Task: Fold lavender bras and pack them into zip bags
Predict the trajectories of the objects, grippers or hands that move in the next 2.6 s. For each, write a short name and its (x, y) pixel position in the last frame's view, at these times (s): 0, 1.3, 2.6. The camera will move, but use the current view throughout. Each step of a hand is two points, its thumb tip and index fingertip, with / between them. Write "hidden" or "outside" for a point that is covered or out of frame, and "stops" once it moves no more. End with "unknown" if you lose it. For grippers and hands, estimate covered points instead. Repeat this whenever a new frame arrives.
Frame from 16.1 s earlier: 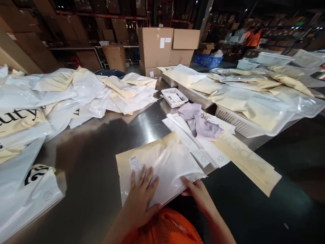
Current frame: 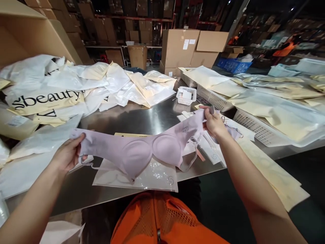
lavender bra: (151, 149) (154, 152) (180, 117)
right hand: (205, 106)/(200, 108) (169, 164)/(164, 159) (194, 105)/(181, 109)

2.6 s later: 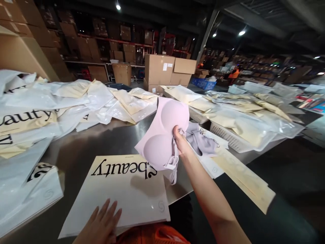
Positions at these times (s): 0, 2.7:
lavender bra: (164, 134) (160, 211)
white and cream zip bag printed 'beauty': (122, 192) (146, 176)
left hand: (105, 227)/(124, 212) (148, 205)/(153, 189)
right hand: (174, 123)/(164, 126) (158, 173)/(152, 177)

